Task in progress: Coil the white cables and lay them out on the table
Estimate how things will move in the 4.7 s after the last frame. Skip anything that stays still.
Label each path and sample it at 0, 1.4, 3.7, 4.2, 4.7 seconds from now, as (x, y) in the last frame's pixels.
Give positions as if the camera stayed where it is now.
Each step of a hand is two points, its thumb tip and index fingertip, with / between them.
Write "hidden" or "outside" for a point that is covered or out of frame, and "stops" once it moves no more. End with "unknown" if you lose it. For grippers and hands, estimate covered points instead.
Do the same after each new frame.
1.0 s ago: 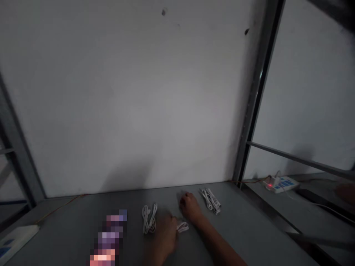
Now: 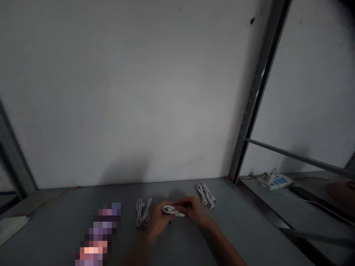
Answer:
left hand: (174, 216)/(176, 209) (174, 203)/(172, 210) unknown
right hand: (177, 205)/(174, 206) (173, 208)/(178, 205) (178, 205)/(177, 207) (174, 210)/(175, 213) (176, 210)/(174, 216)

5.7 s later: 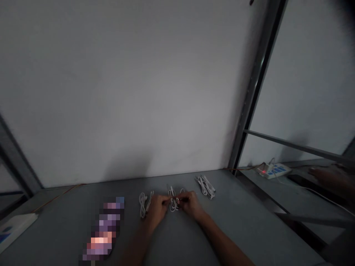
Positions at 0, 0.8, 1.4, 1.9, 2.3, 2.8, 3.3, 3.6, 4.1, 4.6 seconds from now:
right hand: (176, 202)/(172, 203) (178, 202)/(174, 207) (178, 202)/(173, 206) (176, 200)/(176, 207) (173, 202)/(177, 203) (175, 200)/(175, 199) (180, 189)/(183, 195) (177, 191)/(182, 196) (174, 196)/(179, 196) (174, 198)/(176, 199)

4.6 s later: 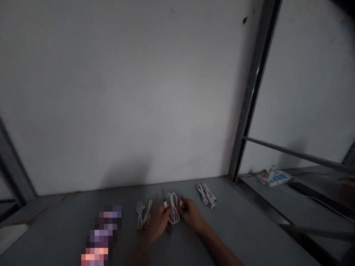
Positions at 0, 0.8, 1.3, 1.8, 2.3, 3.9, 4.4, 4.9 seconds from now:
white charging cable: (174, 208) (173, 207) (173, 206) (173, 204) (174, 202) (173, 203) (176, 210) (177, 218)
right hand: (174, 207)/(176, 208) (170, 214)/(171, 219) (176, 203)/(177, 207) (179, 197)/(177, 200) (188, 189)/(186, 197) (174, 205)/(171, 215) (169, 222)/(171, 222) (177, 202)/(175, 218)

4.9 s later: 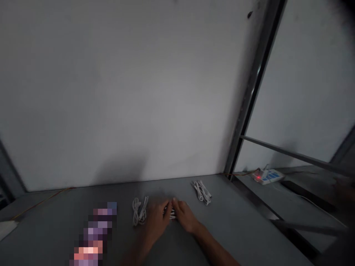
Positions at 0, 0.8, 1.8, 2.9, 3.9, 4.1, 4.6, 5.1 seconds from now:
white charging cable: (172, 213) (174, 209) (176, 211) (172, 198) (171, 194) (170, 196) (169, 196) (173, 196)
left hand: (173, 202)/(175, 209) (173, 202)/(175, 211) (170, 216)/(178, 207) (168, 207)/(172, 204) unknown
right hand: (173, 197)/(171, 213) (172, 194)/(179, 209) (172, 196)/(176, 211) (186, 189)/(185, 195) (171, 196)/(172, 203) (169, 200)/(170, 206) (168, 201)/(167, 208) (171, 197)/(173, 206)

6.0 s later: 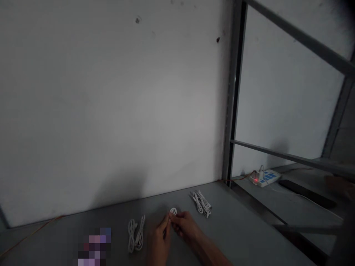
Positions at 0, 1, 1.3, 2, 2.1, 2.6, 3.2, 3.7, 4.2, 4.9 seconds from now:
white charging cable: (172, 214) (171, 214) (170, 214) (169, 214) (169, 214) (169, 218) (167, 223) (166, 220) stops
left hand: (170, 221)/(174, 215) (167, 229)/(173, 213) (166, 232)/(170, 213) (166, 227)/(168, 211) (166, 226)/(168, 211) (172, 224)/(172, 212) (169, 214)/(173, 224) (169, 219)/(172, 223) (165, 222)/(170, 218) (168, 222)/(173, 217)
right hand: (169, 211)/(173, 225) (167, 217)/(172, 227) (165, 221)/(171, 232) (166, 224)/(170, 234) (167, 225)/(169, 233) (170, 220)/(170, 226) (170, 220)/(167, 227) (171, 223)/(166, 232) (172, 225)/(170, 234) (172, 224)/(170, 230)

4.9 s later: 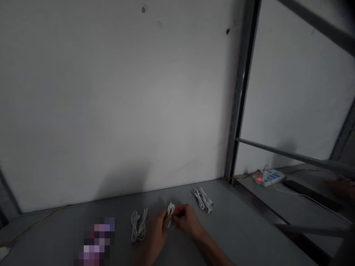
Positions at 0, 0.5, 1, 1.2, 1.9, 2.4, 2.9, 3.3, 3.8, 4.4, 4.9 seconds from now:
left hand: (170, 215)/(174, 211) (164, 218)/(171, 213) (167, 214)/(172, 215) (166, 211)/(170, 212) (166, 211)/(170, 211) (168, 211)/(169, 217) (168, 210)/(169, 217) (168, 212)/(171, 213) (169, 212)/(172, 213) (166, 210)/(167, 218) (166, 213)/(169, 211)
right hand: (173, 218)/(171, 222) (171, 218)/(168, 223) (171, 213)/(173, 219) (168, 212)/(168, 215) (169, 211)/(172, 219) (168, 208)/(172, 219) (171, 211)/(168, 216) (171, 210)/(173, 219) (169, 207)/(174, 219) (172, 210)/(171, 217) (170, 212)/(176, 218)

